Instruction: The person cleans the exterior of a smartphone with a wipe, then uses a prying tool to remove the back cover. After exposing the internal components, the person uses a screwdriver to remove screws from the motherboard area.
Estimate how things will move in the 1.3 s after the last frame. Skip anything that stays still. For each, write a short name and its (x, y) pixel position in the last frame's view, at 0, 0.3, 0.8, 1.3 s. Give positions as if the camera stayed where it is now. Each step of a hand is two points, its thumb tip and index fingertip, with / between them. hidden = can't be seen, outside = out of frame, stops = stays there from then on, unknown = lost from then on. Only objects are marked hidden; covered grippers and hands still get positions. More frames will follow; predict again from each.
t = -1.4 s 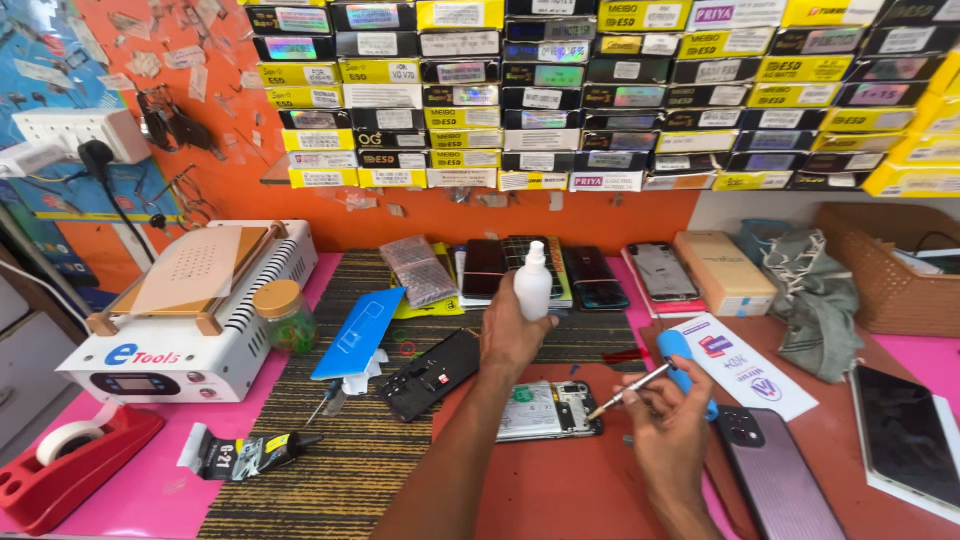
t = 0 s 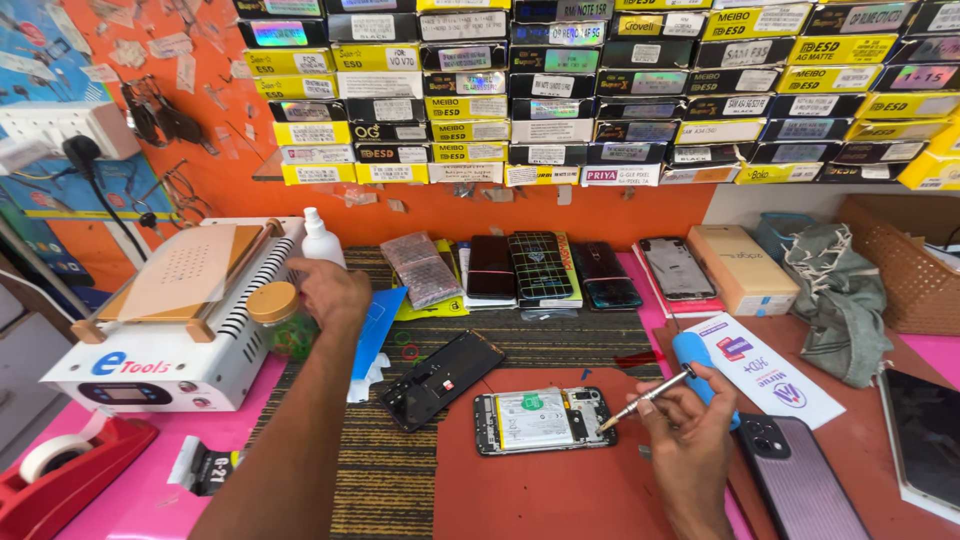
left hand: (360, 276)/(283, 261) (444, 318)/(424, 298) (582, 464)/(562, 396) (579, 487)/(568, 402)

